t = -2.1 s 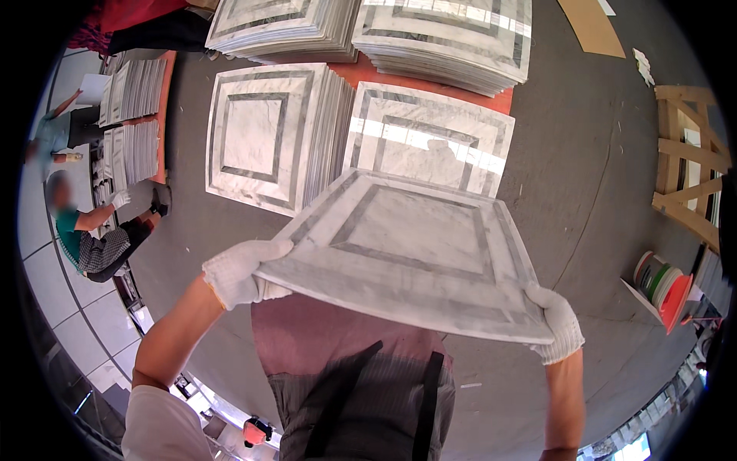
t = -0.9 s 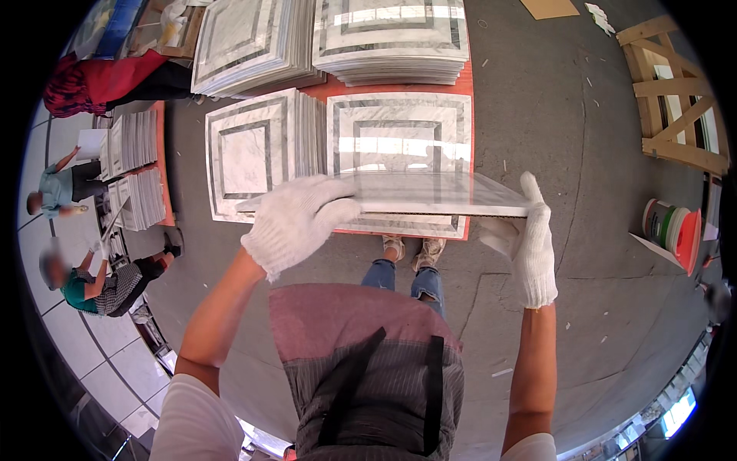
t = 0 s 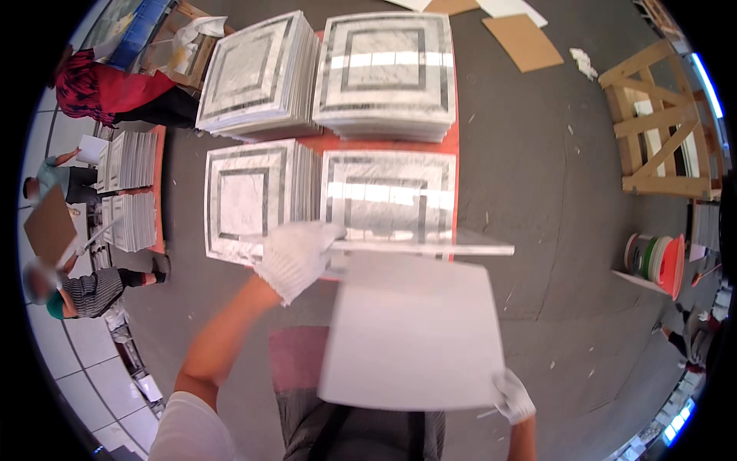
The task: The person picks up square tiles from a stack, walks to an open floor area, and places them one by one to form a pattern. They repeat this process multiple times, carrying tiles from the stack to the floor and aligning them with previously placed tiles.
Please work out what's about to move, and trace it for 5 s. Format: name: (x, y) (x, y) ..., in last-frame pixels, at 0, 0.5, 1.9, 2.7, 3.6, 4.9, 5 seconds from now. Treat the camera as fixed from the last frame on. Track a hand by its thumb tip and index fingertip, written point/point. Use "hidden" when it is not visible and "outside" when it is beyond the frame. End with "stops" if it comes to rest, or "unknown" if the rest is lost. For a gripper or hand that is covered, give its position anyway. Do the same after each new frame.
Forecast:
white marble tile with gray square borders: (391, 243) (378, 246) (383, 259) (384, 257) (426, 381) outside outside
white separator sheet: (412, 334) (607, 181) hidden hidden hidden hidden hidden
left hand: (334, 253)/(337, 236) (331, 256)/(336, 247) (339, 301)/(343, 275) (304, 246)/(320, 247) (359, 351)/(367, 332) outside outside
right hand: (499, 378)/(493, 370) (614, 303)/(612, 290) (485, 252)/(464, 243) (485, 253)/(460, 253) (481, 411)/(480, 398) outside outside

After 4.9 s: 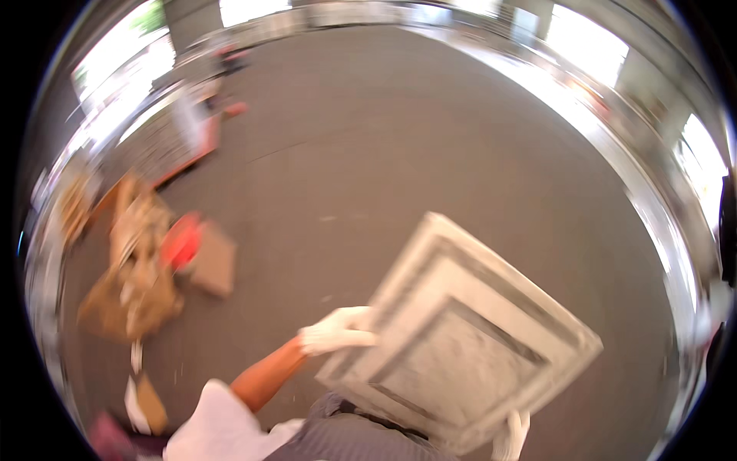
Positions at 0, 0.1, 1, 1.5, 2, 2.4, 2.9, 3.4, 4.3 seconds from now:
white marble tile with gray square borders: (457, 360) (450, 348) (462, 354) (480, 332) (473, 324) (482, 312) (494, 293) (517, 264) (595, 223)
left hand: (375, 342)/(379, 326) (368, 323)/(374, 306) (397, 301)/(402, 286) (432, 264)/(437, 255) (425, 263)/(426, 253) (450, 244)/(453, 235) (449, 226)/(448, 222) (489, 197)/(489, 198) (570, 177)/(567, 177)
right hand: (508, 414)/(513, 394) (501, 401)/(509, 385) (488, 413)/(501, 402) (485, 401)/(499, 397) (489, 396)/(503, 390) (477, 392)/(493, 390) (512, 366)/(522, 362) (520, 345)/(526, 346) (610, 279)/(607, 279)

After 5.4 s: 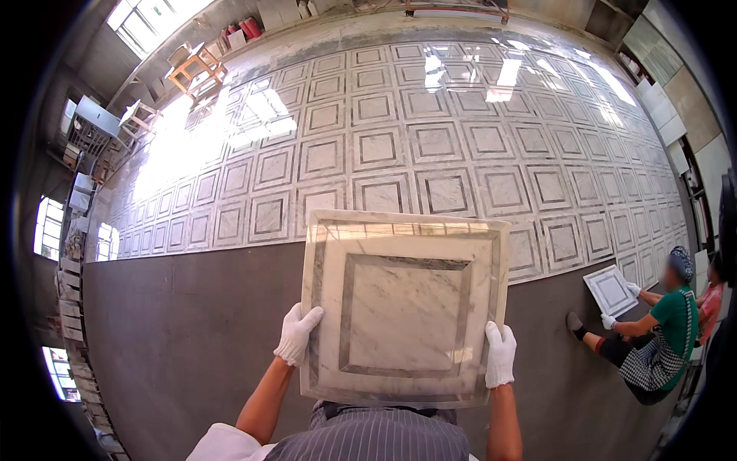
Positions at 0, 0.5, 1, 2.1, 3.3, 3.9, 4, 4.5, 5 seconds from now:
white marble tile with gray square borders: (405, 313) (396, 261) (387, 257) (391, 247) stops
left hand: (321, 309)/(321, 306) (346, 263)/(346, 268) (349, 264)/(349, 270) (357, 253)/(357, 258) (360, 250)/(352, 260) stops
right hand: (491, 323)/(488, 328) (457, 271)/(457, 282) (430, 256)/(434, 265) (427, 245)/(428, 253) (428, 284)/(429, 292) (428, 283)/(427, 290) (428, 283)/(427, 290) (428, 281)/(426, 290) (428, 280)/(428, 283)

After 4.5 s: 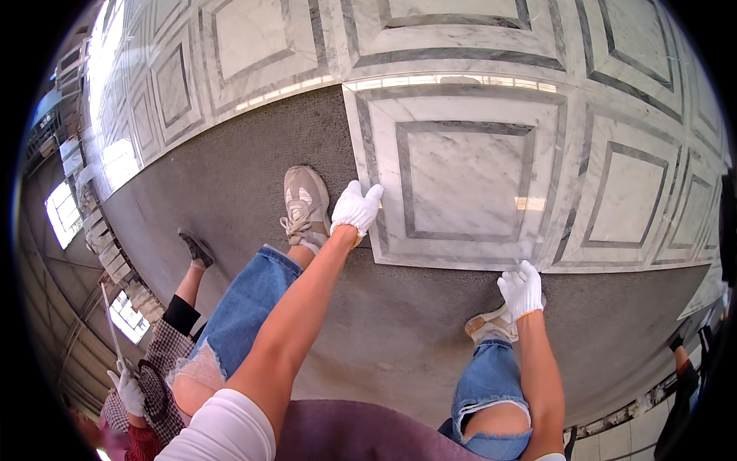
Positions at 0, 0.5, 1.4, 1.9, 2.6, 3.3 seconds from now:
left hand: (379, 187)/(360, 192) (379, 191)/(356, 195) (392, 344)/(387, 309) outside outside outside
right hand: (525, 260)/(515, 262) (527, 263)/(523, 263) (554, 347)/(555, 324) (588, 459)/(588, 447) outside outside

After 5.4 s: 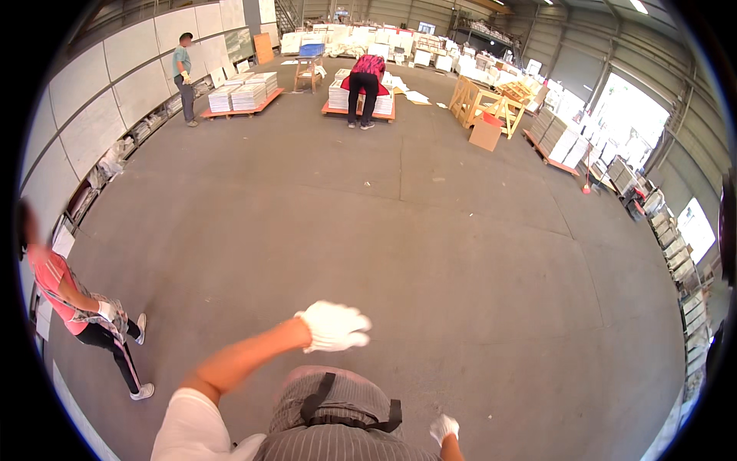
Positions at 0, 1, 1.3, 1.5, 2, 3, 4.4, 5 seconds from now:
left hand: (374, 348)/(372, 333) (426, 114)/(424, 110) (400, 94)/(398, 91) (385, 80)/(384, 79) (376, 72)/(375, 71) (298, 135)/(295, 139) (319, 94)/(318, 97) (337, 86)/(336, 88)
right hand: (441, 434)/(442, 434) (405, 215)/(403, 218) (405, 224)/(403, 228) (421, 228)/(420, 230) (390, 176)/(389, 181) (362, 138)/(362, 139) (362, 105)/(361, 107) (368, 97)/(367, 100)

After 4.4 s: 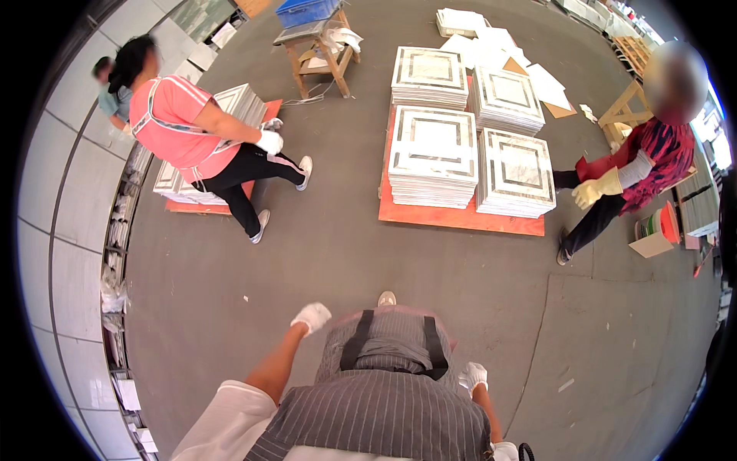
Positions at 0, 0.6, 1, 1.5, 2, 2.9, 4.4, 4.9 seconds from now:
white marble tile with gray square borders: (434, 141) (434, 141) (434, 141) (433, 139) (433, 138) (436, 107) (442, 89) (445, 91)
left hand: (326, 317)/(325, 318) (371, 233)/(370, 237) (394, 193)/(386, 194) (392, 175)/(379, 176) (391, 173)/(380, 182) (386, 141)/(385, 148) (432, 88)/(427, 90) (432, 86)/(425, 94)
right hand: (467, 358)/(464, 358) (481, 270)/(478, 273) (481, 192)/(484, 196) (469, 182)/(478, 186) (468, 179)/(480, 184) (479, 141)/(477, 148) (499, 95)/(498, 110) (500, 100)/(501, 108)

